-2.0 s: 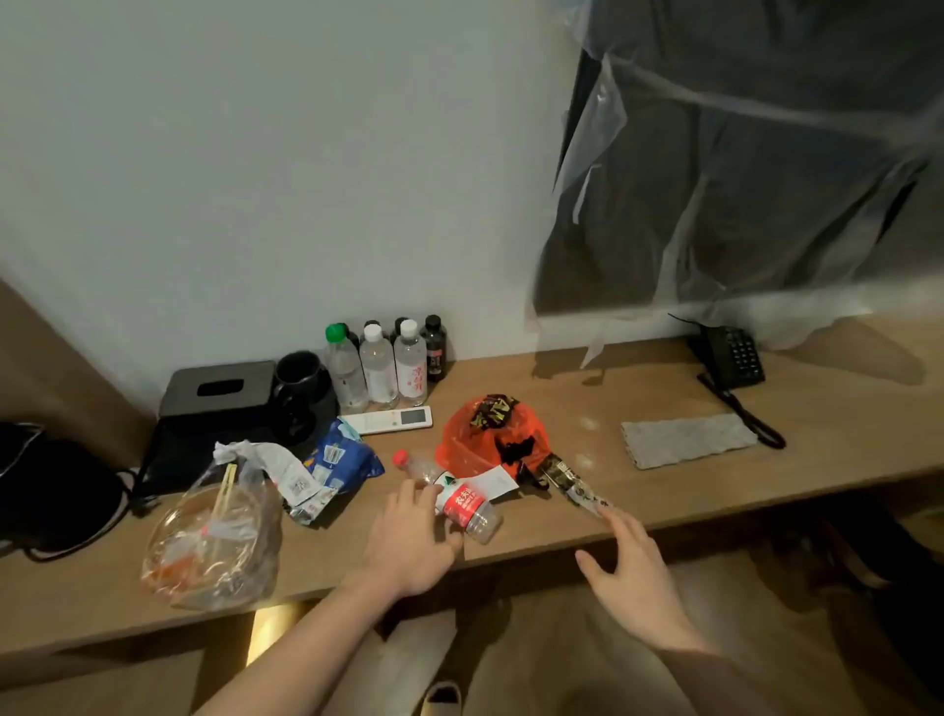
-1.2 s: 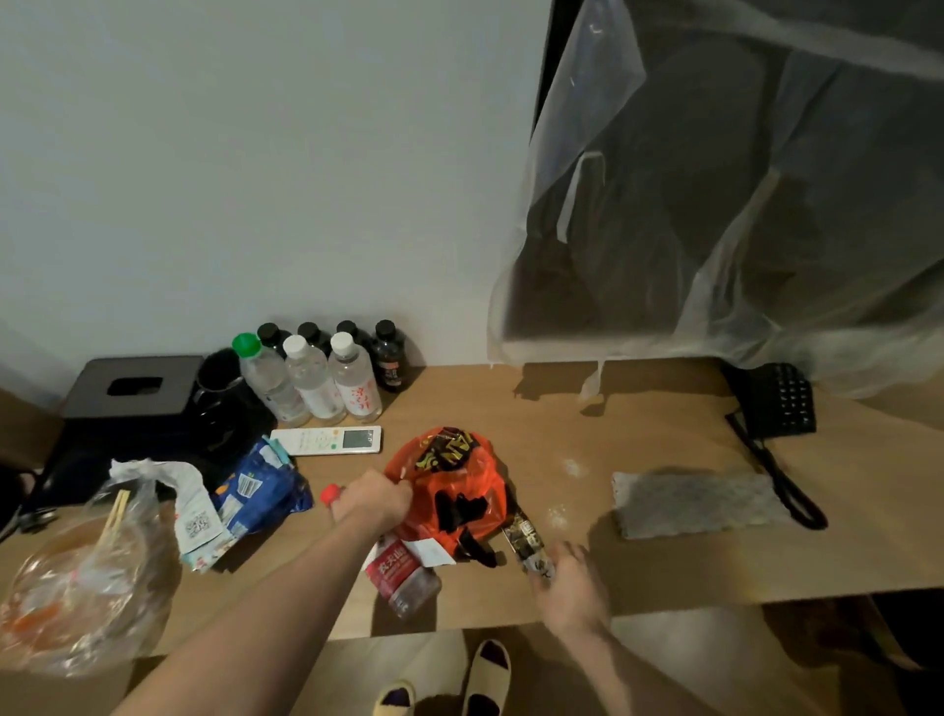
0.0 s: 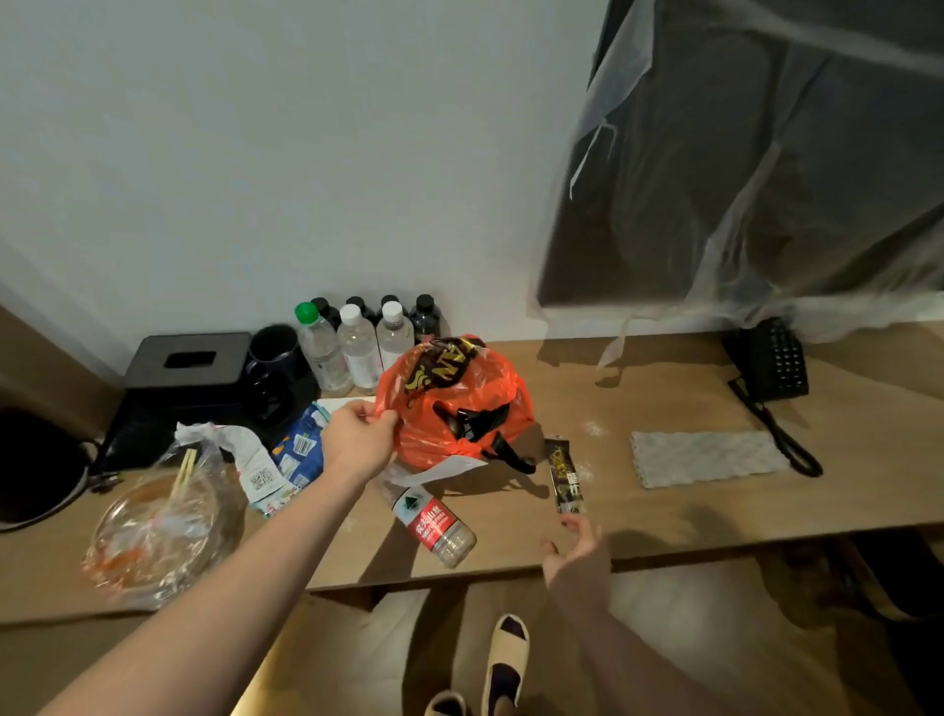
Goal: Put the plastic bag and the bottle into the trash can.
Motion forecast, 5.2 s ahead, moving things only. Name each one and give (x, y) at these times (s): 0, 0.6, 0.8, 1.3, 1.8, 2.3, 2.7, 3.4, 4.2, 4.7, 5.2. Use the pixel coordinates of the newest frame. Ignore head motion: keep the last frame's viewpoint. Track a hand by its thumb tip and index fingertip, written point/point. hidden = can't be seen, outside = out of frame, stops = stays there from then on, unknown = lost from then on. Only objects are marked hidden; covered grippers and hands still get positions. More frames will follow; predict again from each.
orange plastic bag: (453, 404) (501, 444) (533, 454) (807, 564) outside outside outside outside (890, 569) (881, 575) (881, 575)
left hand: (393, 408)/(391, 421) (440, 437)/(440, 444) (473, 449)/(470, 451) (743, 521)/(739, 533) outside outside outside outside (899, 574)/(893, 571) outside/(923, 564) outside
right hand: (541, 544)/(558, 521) (578, 455)/(570, 450) (592, 469)/(589, 458) (939, 619)/(914, 598) outside outside outside outside outside outside outside

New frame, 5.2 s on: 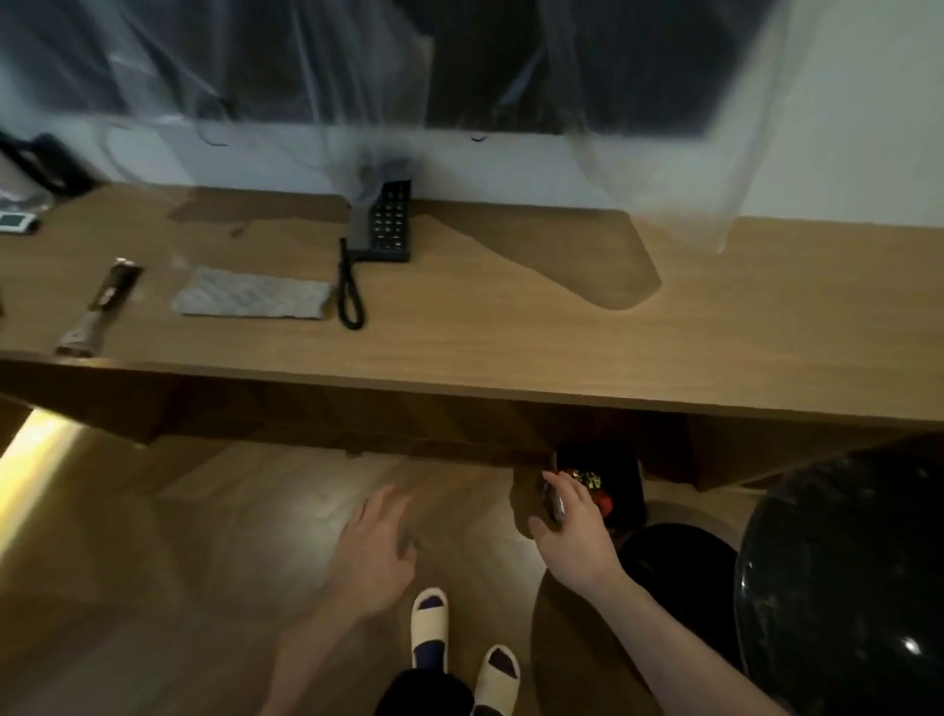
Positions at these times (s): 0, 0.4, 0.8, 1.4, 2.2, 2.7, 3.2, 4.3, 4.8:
red-capped water bottle: outside outside outside outside outside outside outside outside (212, 460)
narrow dark snack wrapper: (100, 307) (100, 307) (100, 307) (100, 307) (105, 305) (135, 317) (82, 326) (115, 521) (344, 546)
left hand: (413, 542)/(408, 489) (138, 607)/(128, 543) outside outside outside outside outside outside (180, 547)/(209, 446)
right hand: (528, 517)/(546, 467) (302, 529)/(316, 456) (41, 545)/(72, 462) outside (15, 327)/(59, 305) (52, 336)/(83, 329) outside/(6, 331) outside (230, 628)/(262, 598)

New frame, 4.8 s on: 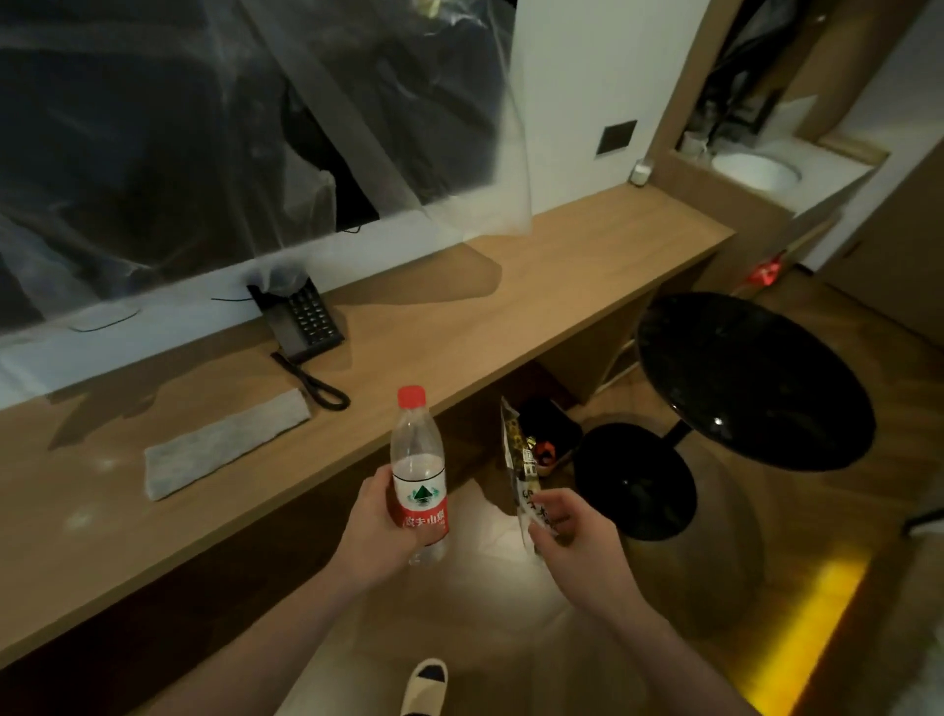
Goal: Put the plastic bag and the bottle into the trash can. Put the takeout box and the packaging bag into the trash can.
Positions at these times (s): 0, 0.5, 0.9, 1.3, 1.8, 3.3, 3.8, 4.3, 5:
red-capped water bottle: (419, 475) (520, 446) (551, 432) (542, 422) (537, 448) (534, 450) (534, 450) (534, 450) hidden
narrow dark snack wrapper: (522, 472) (647, 428) (663, 406) (625, 392) (572, 413) hidden hidden hidden hidden
left hand: (451, 531)/(414, 465) (566, 478)/(530, 429) (607, 457)/(572, 418) (582, 422)/(557, 395) (557, 438)/(537, 417) (567, 433)/(541, 414) (566, 479)/(517, 469) (484, 678)/(393, 663) outside
right hand: (532, 522)/(533, 494) (671, 467)/(666, 446) (690, 434)/(681, 416) (642, 409)/(634, 399) (583, 429)/(576, 418) (594, 408)/(583, 388) (602, 427)/(578, 398) (522, 559)/(481, 503) outside/(117, 683)

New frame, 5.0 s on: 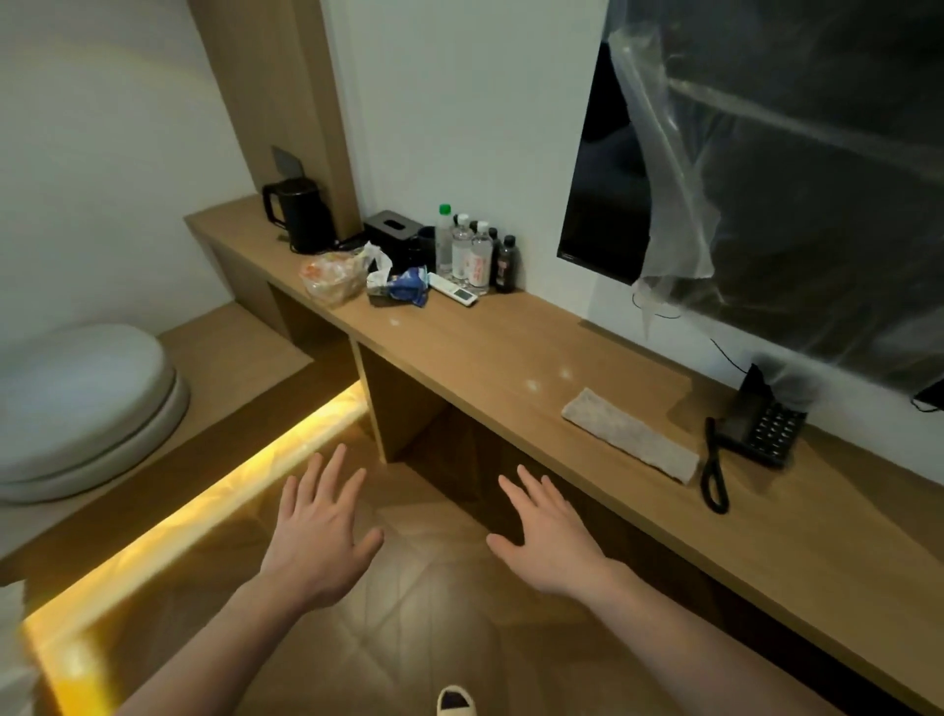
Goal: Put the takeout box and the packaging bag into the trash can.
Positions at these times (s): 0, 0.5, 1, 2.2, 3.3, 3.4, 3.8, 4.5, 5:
bagged takeout bowl with chopsticks: (335, 276) (335, 276) (335, 276) (335, 276) (323, 256) (322, 249) (348, 254) (453, 426) (615, 619)
left hand: (387, 518)/(365, 459) (280, 398)/(258, 363) (216, 321)/(211, 296) (332, 263)/(350, 249) (300, 231)/(300, 232) (296, 222)/(298, 221) (317, 214)/(325, 212) (430, 356)/(442, 355) (604, 532)/(623, 526)
right hand: (488, 528)/(502, 467) (366, 407)/(377, 365) (292, 339)/(315, 310) (373, 275)/(401, 295) (329, 244)/(330, 243) (331, 238)/(331, 238) (348, 250)/(355, 250) (431, 442)/(446, 443) (598, 672)/(609, 655)

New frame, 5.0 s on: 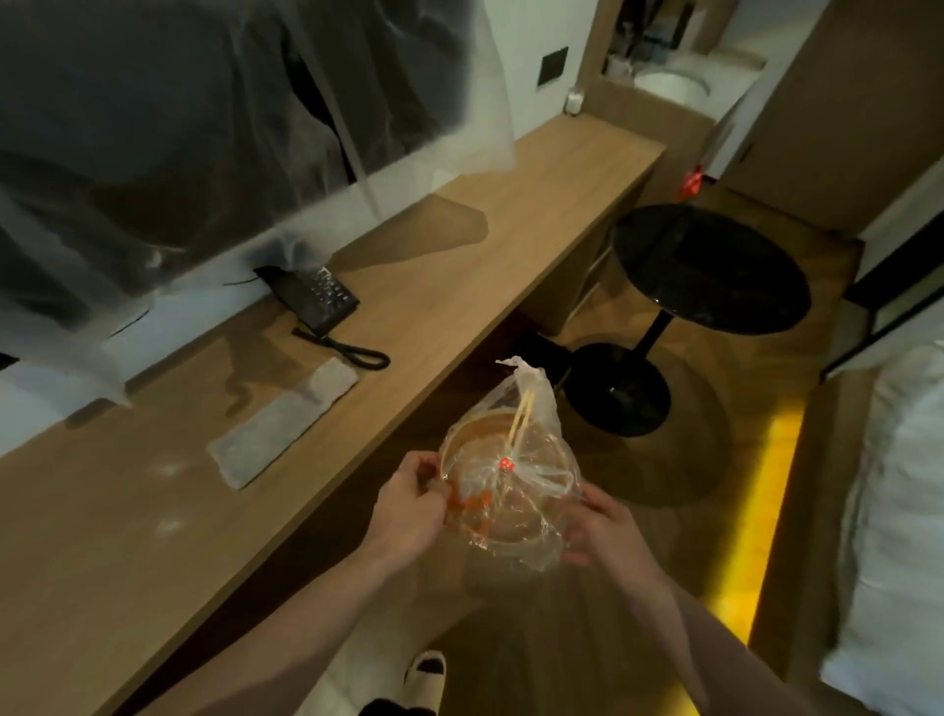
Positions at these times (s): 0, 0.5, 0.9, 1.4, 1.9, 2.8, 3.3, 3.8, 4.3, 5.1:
bagged takeout bowl with chopsticks: (507, 480) (576, 411) (586, 377) (589, 341) (560, 362) (529, 367) stops
left hand: (455, 472)/(447, 451) (557, 401)/(543, 390) (586, 360)/(564, 353) (582, 317)/(570, 314) (554, 345)/(545, 343) (539, 364)/(522, 358) (578, 348)/(549, 331) (575, 436)/(524, 430) (473, 630)/(397, 650) outside
right hand: (563, 506)/(553, 494) (643, 405)/(630, 402) (648, 348)/(633, 350) (628, 313)/(623, 312) (586, 339)/(584, 336) (566, 346)/(560, 336) (594, 311)/(570, 295) (584, 358)/(545, 334) (505, 471)/(457, 440) (128, 658)/(68, 620)

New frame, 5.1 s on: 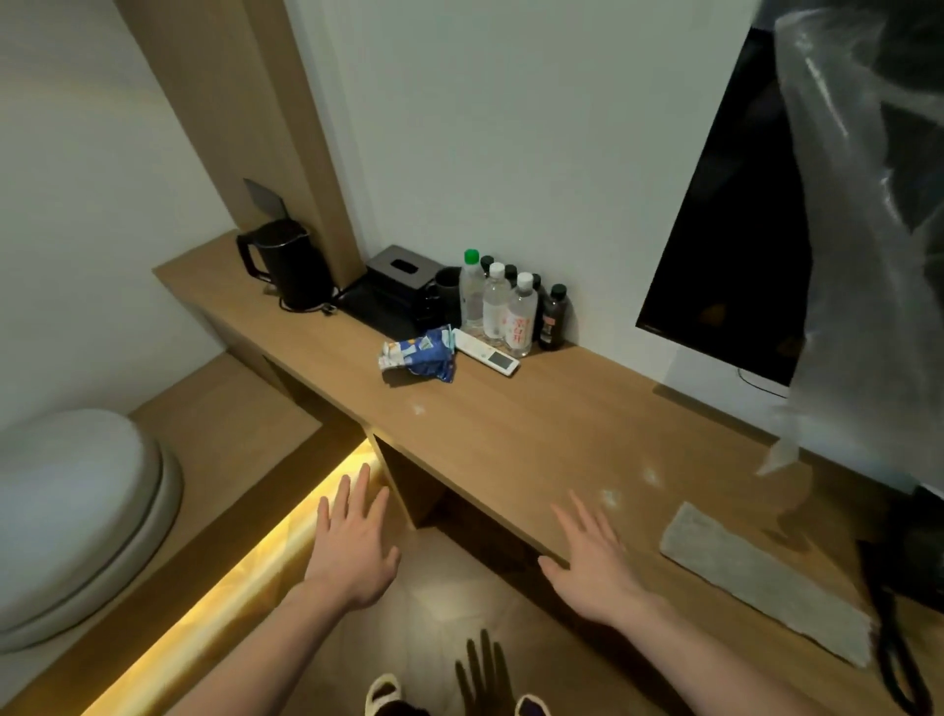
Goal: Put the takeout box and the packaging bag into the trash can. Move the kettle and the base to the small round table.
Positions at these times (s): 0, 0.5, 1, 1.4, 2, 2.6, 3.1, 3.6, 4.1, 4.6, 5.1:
blue packaging bag: (420, 354) (420, 354) (426, 352) (494, 433) outside outside outside outside outside outside outside
left hand: (403, 535)/(389, 478) (378, 415)/(379, 376) (390, 393)/(393, 359) (430, 489)/(447, 435) outside outside outside outside outside outside outside
right hand: (538, 550)/(553, 491) (459, 460)/(492, 426) (469, 484)/(515, 459) (531, 611)/(592, 584) outside outside outside outside outside outside outside

